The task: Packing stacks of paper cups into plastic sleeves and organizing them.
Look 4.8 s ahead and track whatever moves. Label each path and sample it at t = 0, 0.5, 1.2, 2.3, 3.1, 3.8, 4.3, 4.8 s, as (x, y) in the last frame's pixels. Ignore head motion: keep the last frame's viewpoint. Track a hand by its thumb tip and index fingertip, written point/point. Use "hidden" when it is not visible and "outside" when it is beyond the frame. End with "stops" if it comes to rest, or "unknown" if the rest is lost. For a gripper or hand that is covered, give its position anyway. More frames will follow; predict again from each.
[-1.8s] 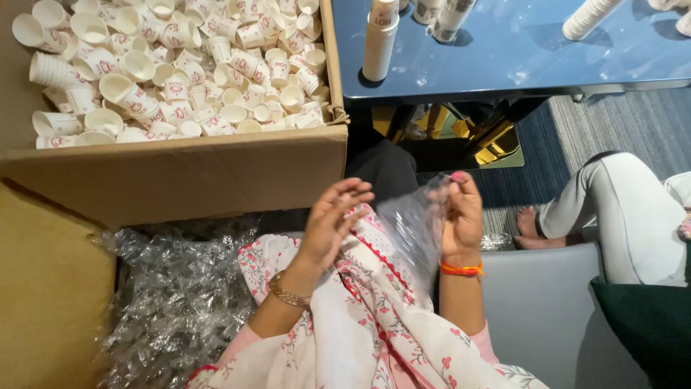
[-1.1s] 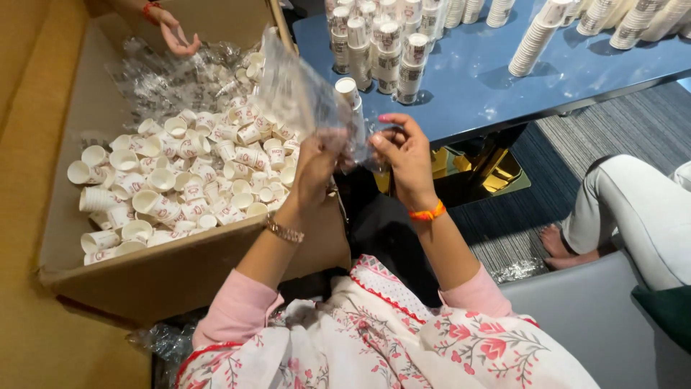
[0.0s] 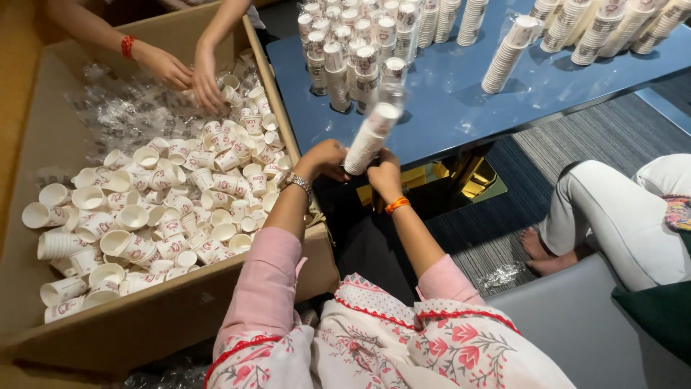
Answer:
clear plastic sleeve: (376, 128) (450, 355) (407, 386) (421, 372) (378, 132) (396, 87) (388, 98) (388, 98)
stack of paper cups: (370, 138) (443, 345) (404, 376) (416, 366) (378, 133) (396, 88) (388, 98) (388, 98)
left hand: (350, 153)/(352, 161) (380, 284)/(381, 291) (390, 323)/(385, 320) (371, 296)/(371, 309) (358, 284)/(354, 266) (344, 279)/(351, 270) (224, 200)/(230, 192) (226, 193)/(228, 187)
right hand: (373, 164)/(371, 151) (396, 280)/(390, 276) (408, 351)/(401, 337) (402, 302)/(388, 293) (362, 158)/(394, 132) (391, 119)/(412, 109) (389, 136)/(393, 129) (263, 196)/(263, 195)

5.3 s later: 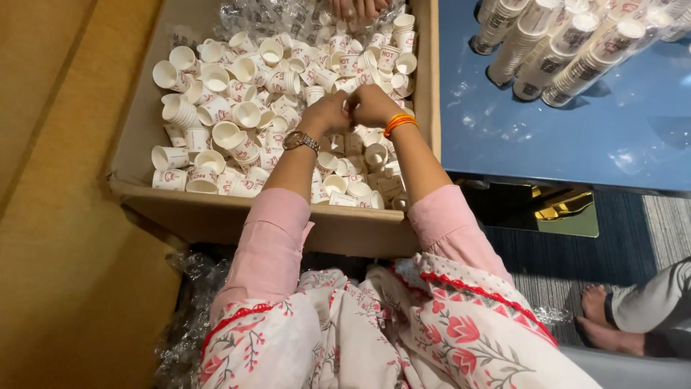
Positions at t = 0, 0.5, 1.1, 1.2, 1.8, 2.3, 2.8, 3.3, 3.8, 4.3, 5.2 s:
stack of paper cups: hidden hidden hidden hidden (344, 92) (344, 81) (339, 75) (330, 81) (332, 90) (343, 85) (364, 79)
left hand: (347, 133)/(341, 108) (332, 112)/(327, 97) (332, 119)/(330, 93) (326, 112)/(329, 90) (346, 114)/(342, 75) (349, 106)/(343, 63) (356, 82)/(344, 65) (347, 64)/(340, 70) (341, 66)/(327, 79) (354, 99)/(337, 68) (342, 107)/(338, 92)
right hand: (354, 117)/(355, 115) (369, 133)/(365, 128) (363, 154)/(367, 147) (370, 142)/(370, 135) (355, 90)/(364, 83) (351, 81)/(356, 84) (363, 84)/(356, 72) (364, 97)/(361, 93) (369, 139)/(371, 136) (364, 83)/(357, 83) (357, 93)/(371, 69)

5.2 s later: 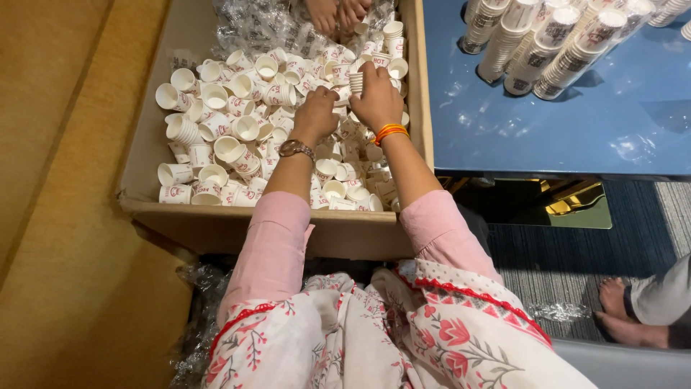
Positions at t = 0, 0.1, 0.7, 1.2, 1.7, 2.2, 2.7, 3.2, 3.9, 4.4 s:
stack of paper cups: (357, 83) (358, 88) (358, 89) (360, 65) (376, 65) (367, 71) (365, 74) (375, 68) (354, 81) (353, 81)
left hand: (338, 112)/(334, 97) (335, 119)/(343, 106) (326, 133)/(324, 125) (346, 102)/(329, 85) (368, 100)/(355, 61) (367, 158)/(363, 148) (370, 153)/(364, 145) (346, 92)/(346, 88) (352, 76)/(349, 50) (301, 117)/(286, 89)
right hand: (351, 97)/(363, 73) (355, 100)/(365, 80) (349, 99)/(365, 96) (350, 70)/(364, 67) (360, 72)/(380, 55) (353, 76)/(376, 58) (351, 82)/(371, 62) (374, 84)/(389, 40) (352, 104)/(362, 51) (346, 104)/(361, 46)

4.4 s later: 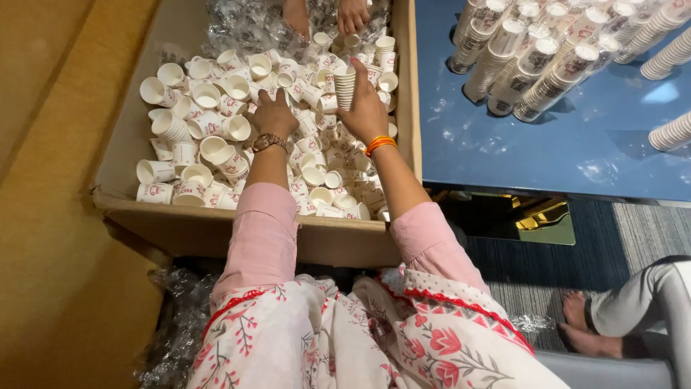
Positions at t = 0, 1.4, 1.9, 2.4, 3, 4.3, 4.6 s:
stack of paper cups: (345, 89) (352, 68) (355, 74) (368, 68) (368, 65) (338, 73) (333, 93)
white paper cup with red print: hidden hidden hidden hidden hidden (267, 80) (297, 58)
left hand: (291, 121)/(277, 92) (352, 98)/(336, 63) (353, 103)/(333, 33) (325, 145)/(326, 130) (363, 117)/(350, 71) (278, 115)/(269, 94) (295, 65)/(287, 62)
right hand: (337, 111)/(355, 55) (338, 80)/(375, 36) (335, 91)/(376, 42) (347, 82)/(392, 42) (346, 77)/(392, 43) (337, 103)/(354, 71) (353, 114)/(354, 87)

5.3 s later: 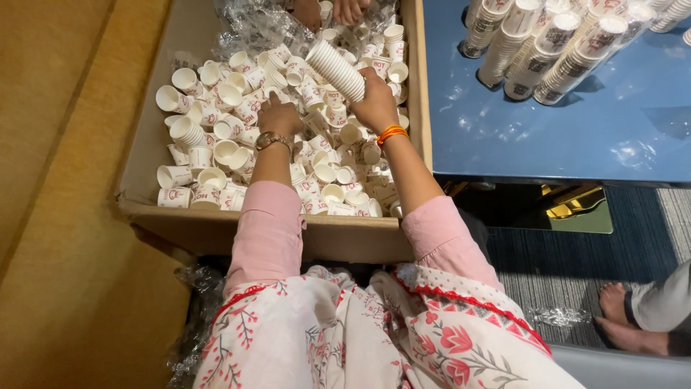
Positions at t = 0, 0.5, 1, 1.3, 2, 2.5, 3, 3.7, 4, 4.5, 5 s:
stack of paper cups: (337, 71) (335, 76) (333, 79) (334, 78) (341, 82) (332, 68) (359, 35) (511, 96) (504, 78) (496, 91) (496, 91)
white paper cup with red print: hidden hidden hidden hidden (292, 53) (307, 48) hidden hidden hidden hidden hidden
white paper cup with red print: hidden hidden hidden hidden (268, 41) (280, 33) (287, 39) (307, 51) (310, 53) (314, 62) (318, 64)
white paper cup with red print: hidden hidden hidden hidden hidden hidden hidden hidden hidden (555, 38) (521, 68)
left hand: (300, 129)/(289, 108) (295, 98)/(294, 92) (294, 152)/(288, 142) (306, 152)/(296, 140) (299, 55)/(263, 28) (280, 34)/(271, 18) (288, 35)/(278, 24) (321, 53)/(302, 33) (324, 59)/(306, 36) (328, 71)/(311, 44) (332, 74)/(316, 45)
right hand: (350, 106)/(360, 74) (349, 109)/(357, 77) (350, 109)/(356, 79) (352, 108)/(356, 77) (363, 105)/(367, 79) (353, 110)/(360, 78) (365, 90)/(377, 53) (511, 96)/(512, 83) (466, 106)/(463, 106) (526, 45)/(556, 15) (512, 71)/(536, 38)

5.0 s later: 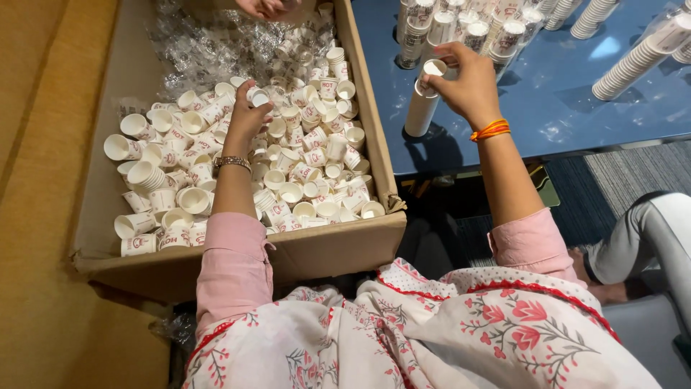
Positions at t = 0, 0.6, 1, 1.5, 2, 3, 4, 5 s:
white paper cup with red print: (258, 98) (263, 98) (257, 99) (278, 110) (263, 94) hidden hidden hidden
white paper cup with red print: (432, 76) (431, 75) (419, 69) stops
clear plastic sleeve: hidden hidden hidden hidden hidden (271, 80) (274, 73) (321, 109)
left hand: (272, 105)/(253, 82) (273, 107)/(250, 84) (269, 104)/(256, 91) (278, 114)/(272, 105) (264, 96)/(258, 85) (195, 65)/(205, 66) (223, 77)/(224, 78) (291, 82)/(293, 96)
right hand: (425, 79)/(438, 49) (424, 54)/(429, 33) (375, 73)/(371, 59) (296, 99)/(284, 91) (303, 108)/(288, 92) (317, 90)/(313, 85) (334, 75)/(335, 68) (306, 91)/(310, 83)

